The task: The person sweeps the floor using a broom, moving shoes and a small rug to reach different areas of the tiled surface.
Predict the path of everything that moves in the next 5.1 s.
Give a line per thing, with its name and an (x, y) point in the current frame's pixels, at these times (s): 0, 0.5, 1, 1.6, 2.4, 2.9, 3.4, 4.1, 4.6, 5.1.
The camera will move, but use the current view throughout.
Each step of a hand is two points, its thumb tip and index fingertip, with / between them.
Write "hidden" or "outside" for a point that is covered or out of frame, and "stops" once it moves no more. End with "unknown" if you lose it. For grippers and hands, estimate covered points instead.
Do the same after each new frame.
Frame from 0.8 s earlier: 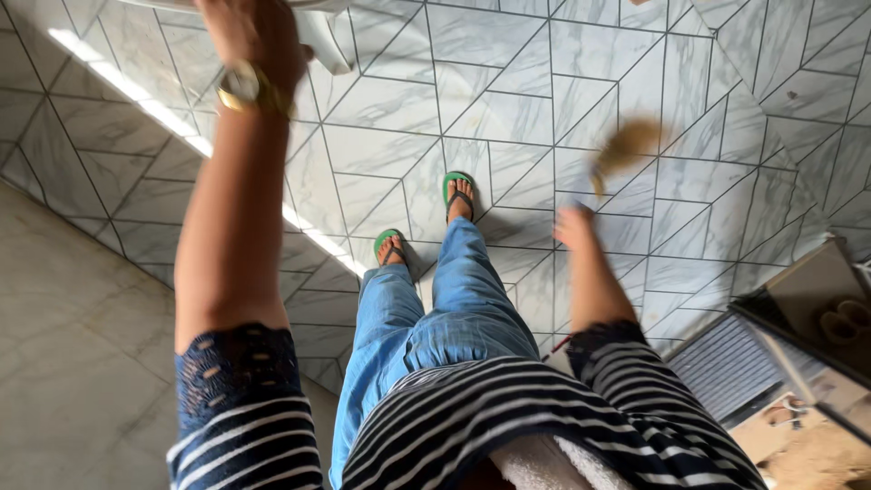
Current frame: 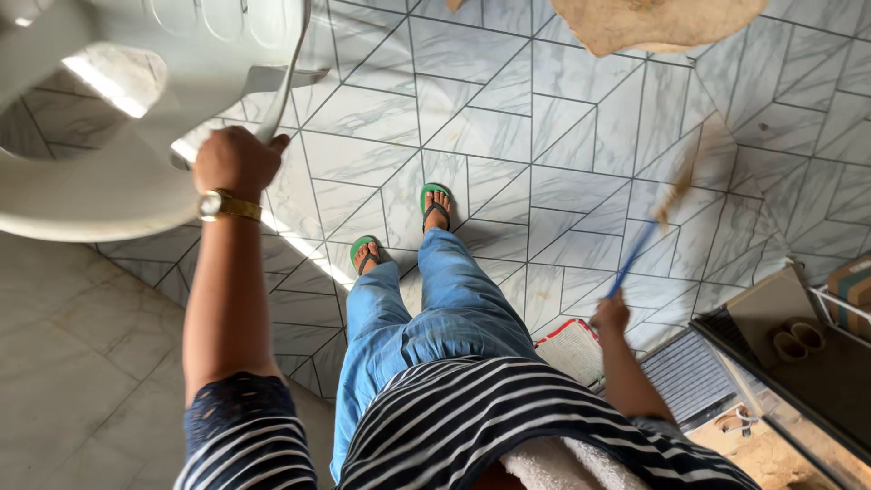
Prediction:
white plastic chair: (184, 75) (205, 123) (209, 146) (66, 150) (46, 340) (382, 389) (386, 393) (393, 378) (390, 377) (369, 358)
straw broom with blue handle: (656, 222) (483, 14) (593, 142) (231, 20) (236, 75) (361, 291) (311, 179) (301, 216) (339, 306) (229, 189)
left hand: (290, 141)/(251, 160) (329, 190)/(298, 217) (356, 185)/(322, 190) (132, 110)/(170, 114) (14, 303)/(57, 329) (385, 364)/(405, 366) (406, 383)/(422, 386) (427, 359)/(445, 357) (402, 345)/(424, 339) (343, 314)/(373, 301)
right hand: (603, 290)/(614, 284) (510, 115)/(510, 102) (562, 213)/(568, 208) (350, 115)/(342, 93) (266, 82)/(276, 83) (439, 266)/(421, 256) (377, 187)/(366, 180) (385, 228)/(367, 210) (365, 276)/(359, 274) (282, 188)/(288, 191)

